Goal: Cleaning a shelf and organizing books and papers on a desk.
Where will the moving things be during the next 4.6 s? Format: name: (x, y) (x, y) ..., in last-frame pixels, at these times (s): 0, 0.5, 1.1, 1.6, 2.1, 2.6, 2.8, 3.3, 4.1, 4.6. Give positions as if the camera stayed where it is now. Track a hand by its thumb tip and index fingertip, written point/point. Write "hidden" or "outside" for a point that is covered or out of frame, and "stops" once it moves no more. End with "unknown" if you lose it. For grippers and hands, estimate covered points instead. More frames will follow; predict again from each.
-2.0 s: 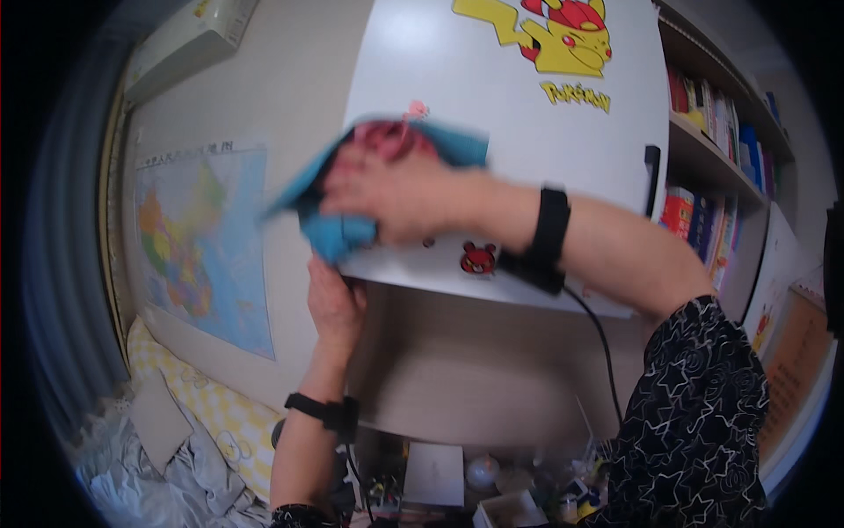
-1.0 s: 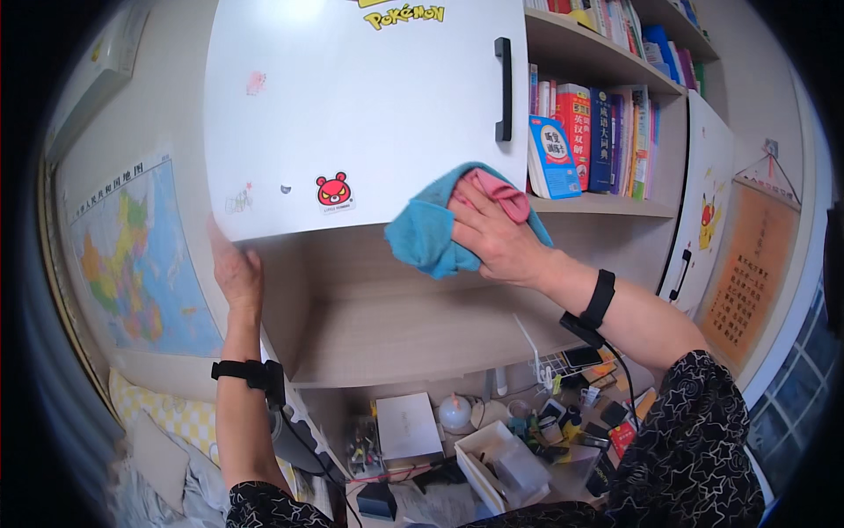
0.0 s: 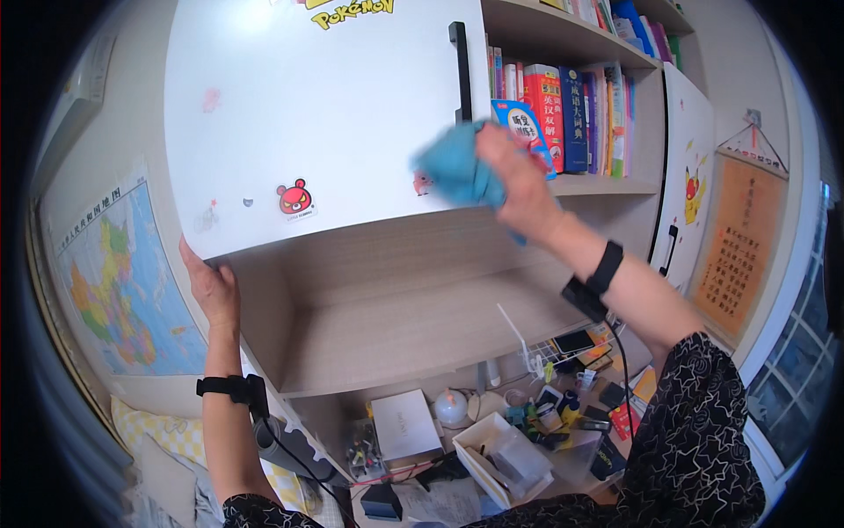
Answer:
teal and pink cleaning cloth: (468, 168) (509, 58) (465, 167) (472, 204) (433, 208) (268, 202) (194, 226) (475, 213) (564, 195) (605, 196)
left hand: (216, 264)/(186, 231) (211, 255)/(179, 235) (212, 262)/(182, 230) (205, 255)/(175, 229) (205, 261)/(177, 235) (219, 253)/(187, 235) (212, 258)/(190, 245) (208, 256)/(186, 247) (203, 255)/(184, 247) (193, 257)/(180, 251)
right hand: (479, 183)/(474, 145) (488, 4)/outside (458, 190)/(458, 170) (462, 221)/(466, 190) (437, 237)/(431, 216) (254, 224)/(256, 205) (180, 252)/(180, 243) (466, 232)/(466, 209) (566, 220)/(572, 190) (601, 203)/(609, 180)

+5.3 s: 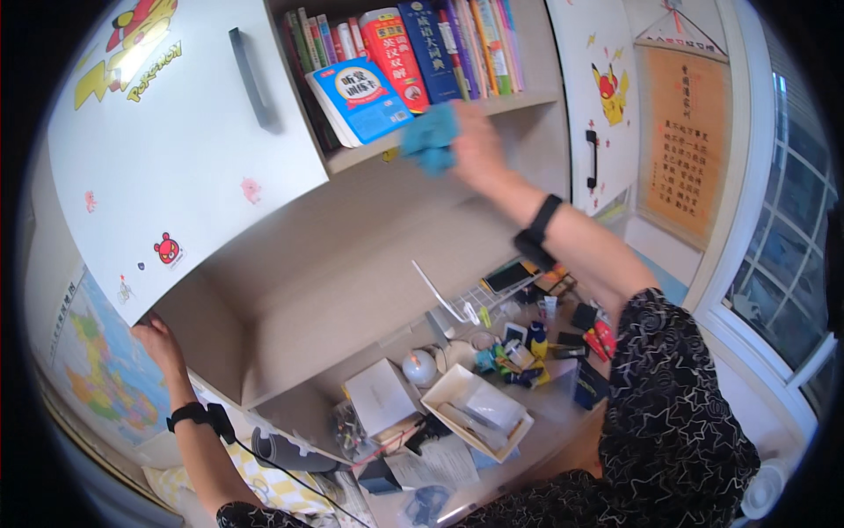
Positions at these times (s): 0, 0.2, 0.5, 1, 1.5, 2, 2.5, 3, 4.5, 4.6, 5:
teal and pink cleaning cloth: (434, 139) (318, 204) (422, 350) (455, 447) (438, 468) (303, 397) (287, 336) (430, 237) outside outside outside
left hand: (147, 317)/(135, 316) (163, 344)/(146, 334) (271, 401)/(256, 386) (397, 455)/(407, 442) (470, 476)/(419, 458) (303, 392)/(277, 382) (300, 324)/(278, 312) (426, 254)/(429, 233) outside outside outside
right hand: (436, 146)/(431, 121) (333, 212)/(321, 184) (410, 321)/(377, 321) (460, 416)/(431, 435) (436, 446)/(416, 460) (457, 426)/(435, 405) (469, 262)/(469, 254) (472, 256)/(477, 257) (473, 498)/(469, 483) (467, 499)/(465, 483) (447, 491)/(459, 497)

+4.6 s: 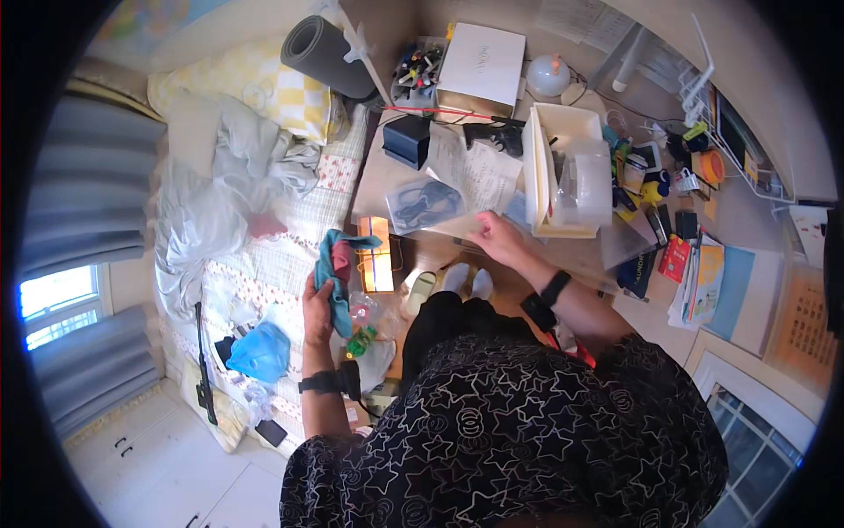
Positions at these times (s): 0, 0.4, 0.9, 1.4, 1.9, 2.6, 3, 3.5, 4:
teal and pink cleaning cloth: (339, 272) (358, 314) (376, 309) (387, 299) (392, 297) (391, 305) (409, 294) (449, 266) (497, 229)
printed sheet of paper: (476, 172) (476, 172) (468, 173) (473, 172) (497, 267) (501, 251) (519, 308) (565, 336) (585, 343)
left hand: (330, 281)/(327, 266) (353, 323)/(349, 311) (368, 317)/(365, 303) (378, 310)/(375, 294) (378, 305)/(378, 288) (377, 313)/(375, 298) (393, 301)/(394, 287) (435, 274)/(439, 254) (486, 235)/(486, 213)
right hand: (466, 237)/(478, 217) (452, 207)/(453, 220) (436, 204)/(435, 219) (468, 199)/(470, 205) (523, 252)/(522, 247) (533, 235)/(535, 235) (529, 279)/(531, 277) (587, 330)/(588, 336) (601, 357)/(601, 367)

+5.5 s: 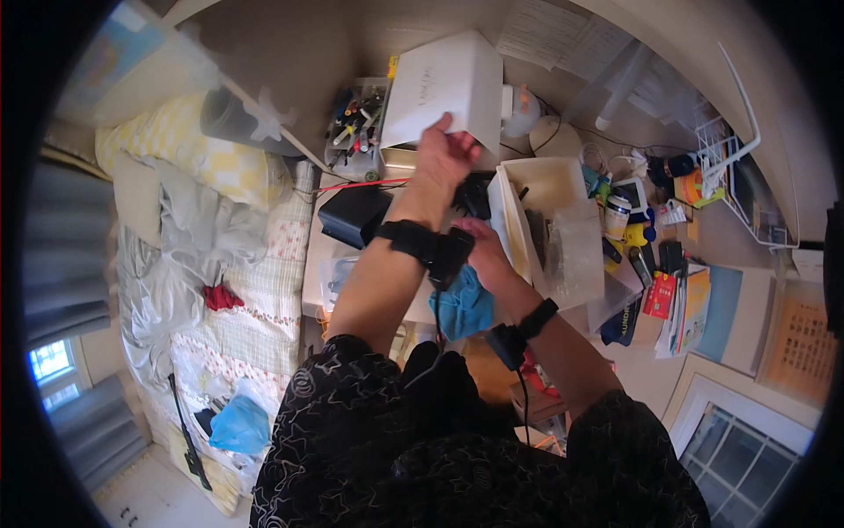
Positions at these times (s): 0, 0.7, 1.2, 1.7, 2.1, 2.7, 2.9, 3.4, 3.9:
teal and pink cleaning cloth: (463, 304) (463, 304) (463, 304) (463, 304) (463, 304) (463, 304) (463, 304) (463, 304) (464, 285)
white Lancome box with hinged lid: (442, 100) (412, 103) (407, 105) (418, 99) (438, 93) (444, 101) (435, 101) (430, 114) (430, 114)
left hand: (447, 115)/(456, 127) (318, 105)/(333, 95) (294, 111)/(317, 99) (318, 103)/(329, 103) (445, 128)/(446, 138) (479, 144)/(465, 112) (470, 150)/(466, 107) (471, 181)/(461, 152) (360, 297)/(344, 281)
right hand: (461, 225)/(458, 218) (451, 168)/(472, 169) (434, 244)/(436, 229) (485, 321)/(481, 312) (473, 329)/(469, 320) (502, 336)/(500, 328) (503, 336)/(502, 327) (502, 341)/(500, 334) (455, 329)/(462, 292)

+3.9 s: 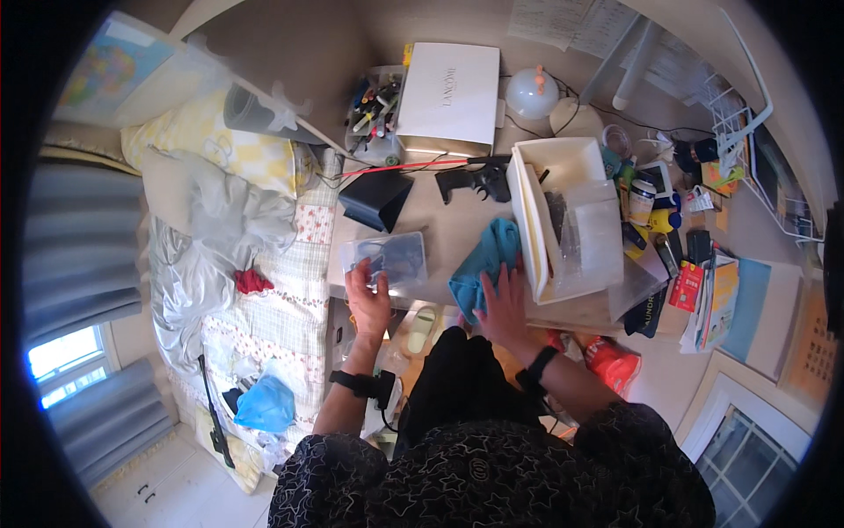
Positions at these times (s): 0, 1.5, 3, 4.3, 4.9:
teal and pink cleaning cloth: (485, 267) (486, 243) (398, 364) (520, 310) (422, 324)
black desk organizer: (376, 199) (327, 266) (430, 335) (431, 358) (427, 356)
left hand: (384, 276)/(368, 260) (293, 258)/(288, 212) (436, 324)/(383, 266) (370, 272)/(391, 266) (365, 271)/(398, 244)
right hand: (478, 311)/(485, 274) (500, 258)/(492, 244) (412, 339)/(405, 319) (519, 257)/(529, 247) (451, 319)/(441, 310)

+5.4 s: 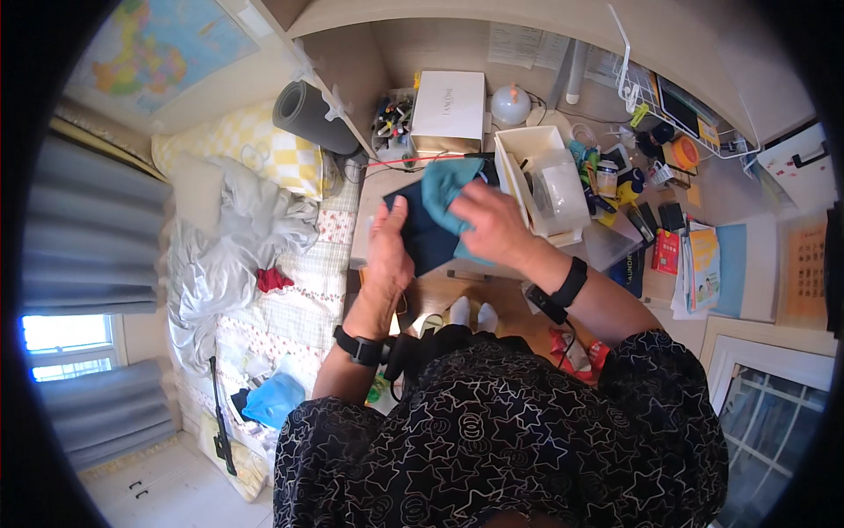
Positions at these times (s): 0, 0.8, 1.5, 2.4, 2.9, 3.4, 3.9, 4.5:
teal and pink cleaning cloth: (454, 198) (438, 191) (424, 220) (442, 262) (458, 229) (457, 246) (449, 326) (463, 231)
black desk organizer: (425, 227) (411, 208) (402, 201) (409, 197) (401, 187) (415, 189) (394, 269) (349, 321)
left hand: (397, 198)/(408, 190) (375, 199)/(398, 182) (365, 208)/(404, 195) (351, 195)/(383, 176) (367, 190)/(380, 174) (393, 194)/(405, 184) (381, 265)/(377, 253) (345, 317)/(339, 308)
right hand: (465, 222)/(459, 214) (456, 216)/(447, 204) (426, 255)/(424, 251) (455, 199)/(441, 195) (452, 188)/(449, 188) (438, 222)/(441, 218) (432, 319)/(429, 314) (449, 212)/(446, 212)

